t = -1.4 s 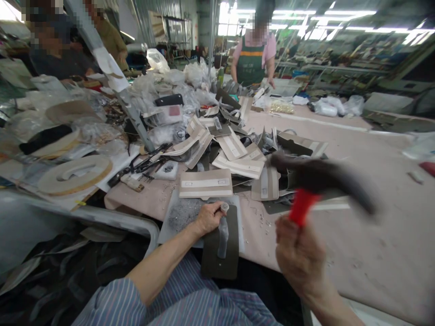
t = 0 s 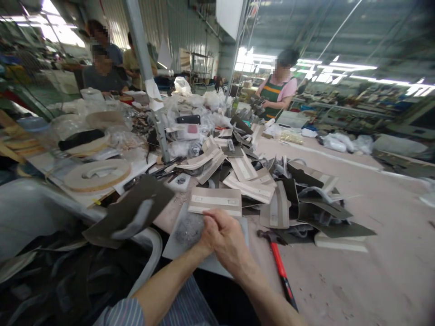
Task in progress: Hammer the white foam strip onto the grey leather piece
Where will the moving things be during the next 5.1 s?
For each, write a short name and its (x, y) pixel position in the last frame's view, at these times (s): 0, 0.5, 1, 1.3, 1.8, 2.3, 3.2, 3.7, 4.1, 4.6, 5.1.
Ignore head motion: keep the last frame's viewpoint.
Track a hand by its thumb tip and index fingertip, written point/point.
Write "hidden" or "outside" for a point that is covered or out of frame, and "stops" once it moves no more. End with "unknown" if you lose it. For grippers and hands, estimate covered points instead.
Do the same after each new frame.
red-handled claw hammer: (279, 263) (279, 263) (279, 263) (279, 263) (279, 263) (279, 263) (280, 244) (276, 251) (274, 255) (281, 265) (281, 265)
metal punch tool: hidden (225, 222) (221, 216) (218, 213) (223, 217) (226, 219) (229, 223) (230, 224) (229, 225) (226, 219) (213, 204)
grey leather piece with handle: (215, 201) (210, 201) (225, 252) (222, 260) (226, 259) (225, 255) (225, 260) (225, 260) (225, 260) (224, 260) (228, 264)
right hand: (213, 212)/(208, 212) (215, 193)/(215, 191) (242, 249)/(232, 240) (241, 264)/(228, 258) (227, 251)/(226, 235) (231, 255)/(223, 248) (274, 253)/(274, 264) unknown

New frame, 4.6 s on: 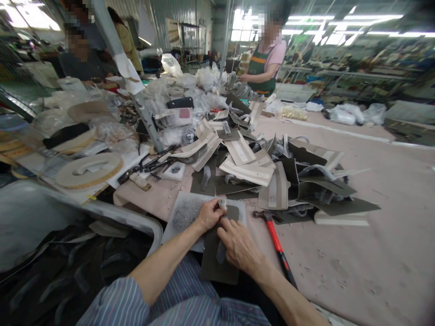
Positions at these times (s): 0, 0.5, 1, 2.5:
metal punch tool: (222, 206) (205, 192) (214, 205) (221, 211)
left hand: (225, 210)/(225, 207) (211, 195)/(208, 191) (219, 210)/(218, 207) (220, 216)/(223, 217)
right hand: (228, 241)/(220, 238) (227, 226)/(234, 227) (223, 230)/(226, 225) unknown

